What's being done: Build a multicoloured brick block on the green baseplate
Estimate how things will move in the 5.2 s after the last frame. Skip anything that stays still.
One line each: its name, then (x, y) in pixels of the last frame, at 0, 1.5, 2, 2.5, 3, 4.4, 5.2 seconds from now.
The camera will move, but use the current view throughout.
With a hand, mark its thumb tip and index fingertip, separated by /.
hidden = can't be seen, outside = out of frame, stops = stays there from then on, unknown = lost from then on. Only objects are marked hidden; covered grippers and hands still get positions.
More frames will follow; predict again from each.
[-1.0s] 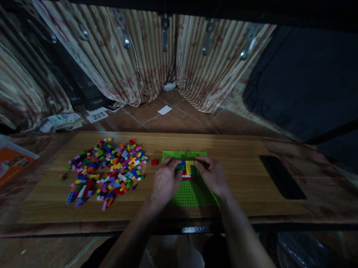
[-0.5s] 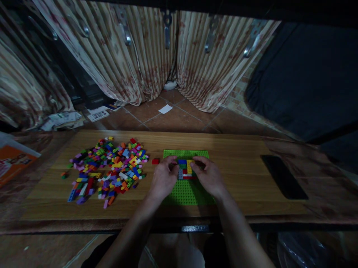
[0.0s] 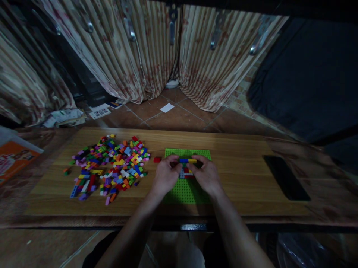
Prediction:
left hand: (180, 166)/(181, 157) (69, 160)/(76, 155) (90, 161)/(94, 154) (107, 153)/(109, 143) (111, 150)/(113, 145) (170, 166)/(174, 160) (175, 164)/(177, 161)
right hand: (189, 163)/(191, 157) (206, 153)/(204, 154) unknown

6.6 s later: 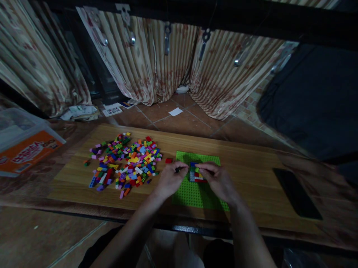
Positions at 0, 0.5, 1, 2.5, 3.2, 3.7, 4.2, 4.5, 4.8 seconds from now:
left hand: (188, 169)/(191, 170) (189, 174)/(194, 173) (189, 172)/(192, 172) (148, 158)/(154, 156) (146, 170)/(152, 167) (158, 167)/(157, 164) (188, 171)/(189, 168) (192, 174)/(192, 170) (191, 173)/(192, 168)
right hand: (200, 170)/(194, 166) (196, 170)/(192, 173) (205, 164)/(204, 164) (208, 160)/(209, 158) (202, 160)/(201, 159) (202, 160)/(200, 160) (207, 160)/(205, 159) (208, 160)/(204, 159) (201, 165)/(199, 162)

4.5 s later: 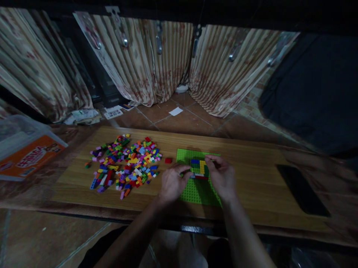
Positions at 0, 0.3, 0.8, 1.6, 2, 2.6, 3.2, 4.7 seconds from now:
left hand: (192, 173)/(192, 169) (191, 172)/(192, 168) (191, 172)/(193, 170) (191, 175)/(193, 174) (191, 174)/(194, 172) (191, 172)/(192, 171) (182, 188)/(186, 188) unknown
right hand: (207, 159)/(204, 158) (201, 163)/(199, 161) (198, 166)/(194, 166) (198, 166)/(198, 165) (198, 165)/(197, 165) (210, 161)/(205, 160) (227, 162)/(218, 159) unknown

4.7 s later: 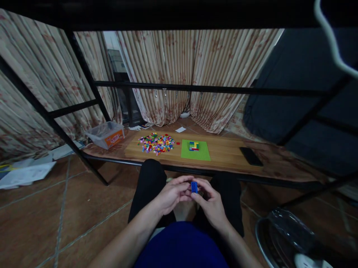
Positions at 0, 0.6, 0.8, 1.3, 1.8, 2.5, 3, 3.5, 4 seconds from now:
blue rectangular brick: (194, 187) (183, 181) (188, 172) (205, 148) (198, 143) (197, 144) stops
left hand: (192, 185)/(194, 178) (184, 184)/(188, 179) (186, 175)/(187, 173) (190, 149)/(188, 142) (190, 149)/(190, 141) (193, 146)/(189, 143) (194, 146)/(191, 143) (194, 147)/(190, 143) (185, 149)/(188, 146)
right hand: (193, 194)/(192, 182) (183, 191)/(182, 179) (188, 181)/(187, 173) (204, 153)/(204, 149) (200, 147)/(199, 146) (197, 148)/(196, 146) (199, 145)/(199, 145) (199, 146)/(197, 145) (201, 147)/(199, 148)

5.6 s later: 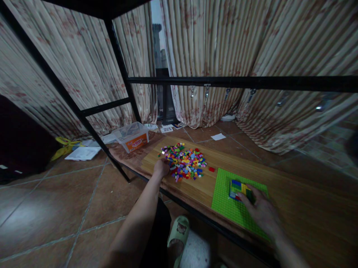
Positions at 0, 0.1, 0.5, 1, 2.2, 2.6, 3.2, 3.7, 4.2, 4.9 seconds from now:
left hand: (169, 166)/(169, 162) (171, 166)/(172, 162) (180, 163)/(182, 158) (187, 157)/(185, 153) (234, 194)/(238, 195) (234, 195)/(239, 195) (236, 196)/(240, 196) (235, 198)/(241, 197) (199, 168)/(202, 166) (214, 177)/(218, 176)
right hand: (241, 193)/(246, 186) (240, 193)/(246, 185) (240, 193)/(246, 185) (241, 192)/(246, 185) (248, 189)/(245, 183) (247, 190)/(244, 183) (242, 192)/(244, 182) (241, 192)/(245, 183) (244, 192)/(245, 184) (259, 188)/(256, 183)

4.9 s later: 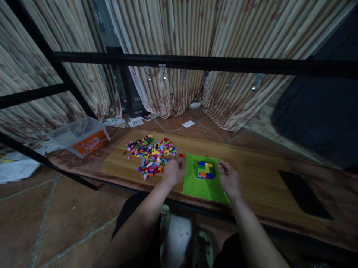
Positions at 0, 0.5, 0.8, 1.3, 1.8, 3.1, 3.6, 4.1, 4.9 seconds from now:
left hand: (182, 164)/(186, 163) (204, 177)/(200, 163) (203, 178)/(200, 162) (205, 177)/(201, 162) (210, 186)/(206, 166) (189, 170)/(186, 157) (143, 178)/(138, 175) (148, 176)/(145, 176) (154, 174)/(153, 175)
right hand: (218, 165)/(216, 161) (215, 169)/(212, 164) (212, 170)/(211, 164) (214, 169)/(213, 163) (212, 170)/(209, 164) (194, 178)/(198, 163) (195, 177)/(200, 164) (201, 174)/(206, 164) (194, 171)/(194, 162)

